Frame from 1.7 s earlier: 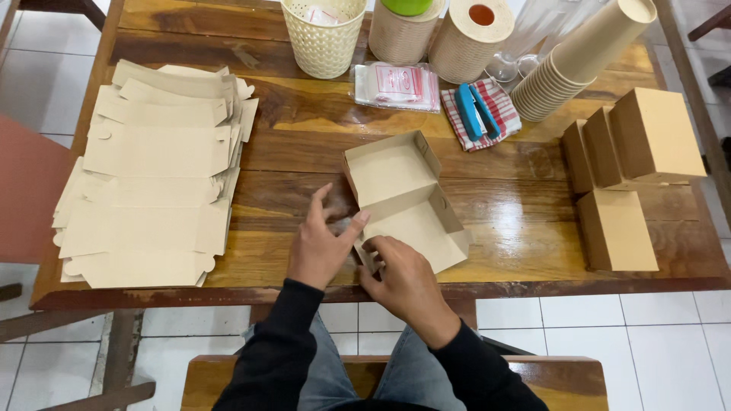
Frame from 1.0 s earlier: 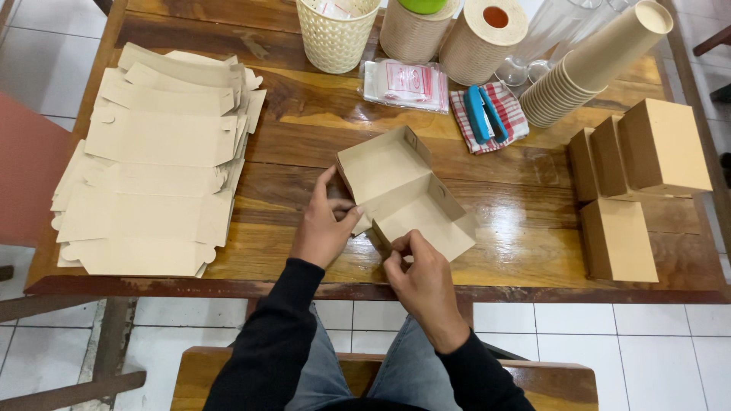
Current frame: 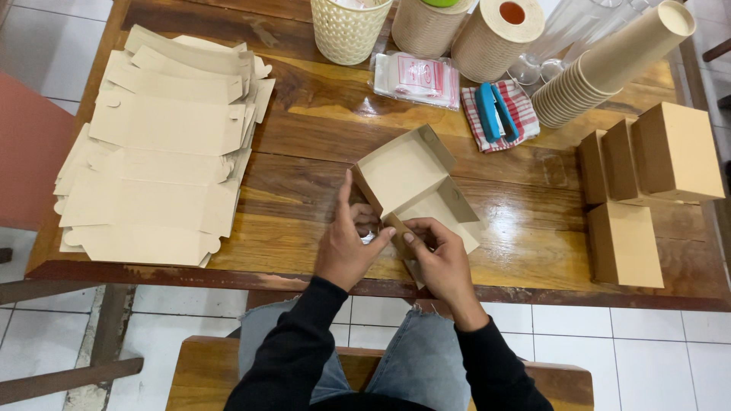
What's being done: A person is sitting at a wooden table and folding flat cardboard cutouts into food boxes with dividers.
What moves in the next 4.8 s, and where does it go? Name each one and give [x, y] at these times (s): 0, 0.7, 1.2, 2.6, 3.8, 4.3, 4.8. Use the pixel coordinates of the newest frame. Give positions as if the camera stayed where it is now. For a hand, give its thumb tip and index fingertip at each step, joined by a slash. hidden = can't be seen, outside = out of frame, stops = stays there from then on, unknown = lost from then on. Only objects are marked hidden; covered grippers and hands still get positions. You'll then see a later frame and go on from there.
left hand: [391, 233]/[343, 172] [387, 234]/[343, 172] [390, 234]/[341, 173] [389, 236]/[332, 175] [394, 232]/[333, 176] [397, 249]/[396, 226] [434, 252]/[433, 248]
right hand: [405, 235]/[404, 224] [407, 236]/[406, 225] [408, 242]/[401, 233] [402, 244]/[398, 236] [414, 267]/[428, 237] [432, 269]/[434, 267] [452, 263]/[463, 255]

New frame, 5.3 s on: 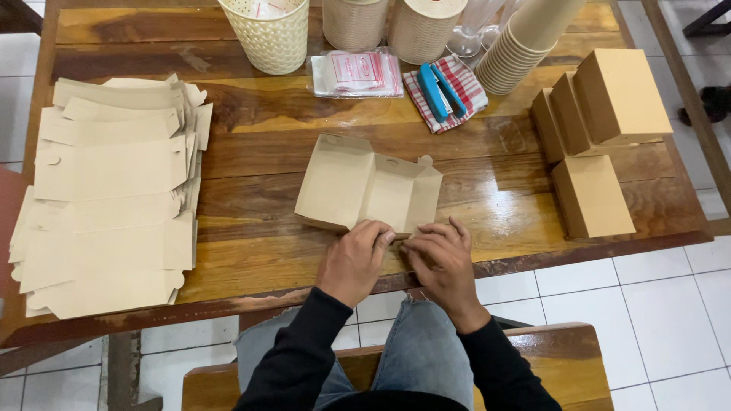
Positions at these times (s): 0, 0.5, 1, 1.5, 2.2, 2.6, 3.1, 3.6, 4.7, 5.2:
brown cardboard clamshell food box: [369, 190] [368, 191] [367, 190] [365, 189] [367, 189] [371, 189] [369, 186] [369, 189] [357, 177] [355, 174]
left hand: [392, 233]/[392, 240] [393, 234]/[392, 239] [396, 240]/[400, 237] [394, 242]/[402, 238] [396, 242]/[408, 235] [391, 241]/[406, 233] [397, 244]/[403, 238] [372, 249]/[377, 254] [405, 207]/[386, 190] [391, 205]/[380, 183]
right hand: [403, 247]/[403, 245] [405, 241]/[415, 240] [404, 239]/[419, 241] [404, 241]/[415, 245] [419, 238]/[421, 226] [415, 238]/[421, 233] [410, 244]/[419, 217] [465, 203]/[458, 184] [406, 225]/[401, 213] [402, 222]/[403, 211]

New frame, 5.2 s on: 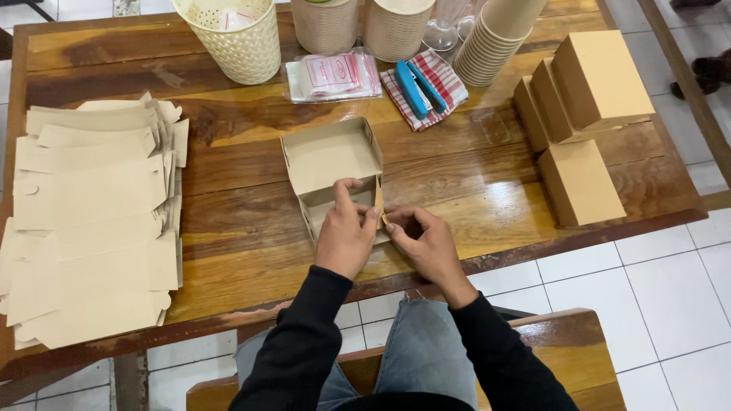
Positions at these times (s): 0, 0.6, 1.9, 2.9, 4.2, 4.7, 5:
brown cardboard clamshell food box: [335, 180] [332, 181] [332, 181] [327, 183] [344, 168] [348, 167] [352, 174]
left hand: [373, 209]/[360, 188] [369, 211]/[354, 183] [382, 205]/[379, 202] [388, 219]/[373, 205] [358, 240]/[353, 213] [354, 234]/[355, 216] [334, 198]/[300, 175]
right hand: [386, 226]/[387, 214] [386, 223]/[388, 216] [389, 227]/[388, 217] [385, 244]/[389, 206] [376, 217]/[372, 216] [382, 222]/[371, 221] [381, 223]/[374, 223]

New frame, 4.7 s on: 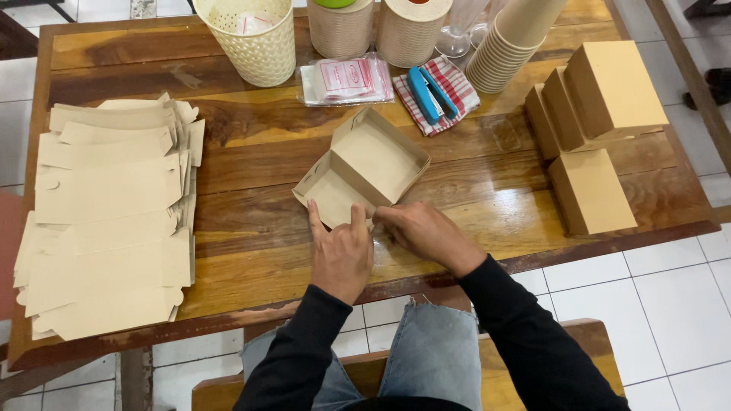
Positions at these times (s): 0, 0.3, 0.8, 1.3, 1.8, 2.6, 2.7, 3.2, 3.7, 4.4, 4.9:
brown cardboard clamshell food box: [361, 170] [365, 178] [353, 182] [349, 191] [341, 195] [342, 187] [343, 191] [350, 212] [351, 213] [329, 200] [332, 205]
left hand: [365, 236]/[367, 219] [347, 200]/[315, 177] [314, 220]/[288, 161] [310, 211]/[272, 157] [308, 173]/[274, 151] [293, 178]/[290, 160] [293, 186]/[285, 157] [312, 234]/[303, 186] [309, 233]/[313, 194] [289, 220]/[273, 193] [292, 234]/[280, 205]
right hand: [393, 226]/[382, 224] [392, 226]/[385, 226] [392, 217]/[391, 202] [384, 217]/[401, 187] [393, 213]/[397, 191] [394, 159]/[393, 138] [396, 169]/[393, 141] [377, 241]/[399, 177] [374, 236]/[392, 182] [347, 284]/[375, 177] [341, 265]/[365, 181]

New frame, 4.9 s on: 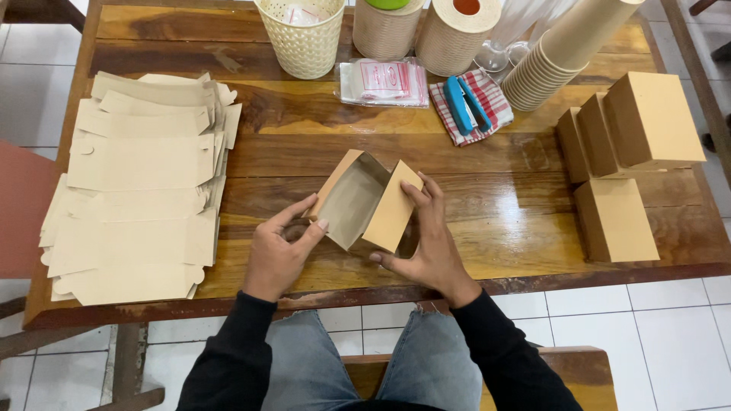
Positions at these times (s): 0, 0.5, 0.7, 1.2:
left hand: [323, 226]/[312, 196] [348, 242]/[337, 209] [346, 244]/[337, 211] [350, 251]/[342, 217]
right hand: [369, 263]/[403, 182] [368, 268]/[388, 191] [366, 262]/[387, 186] [363, 259]/[376, 194]

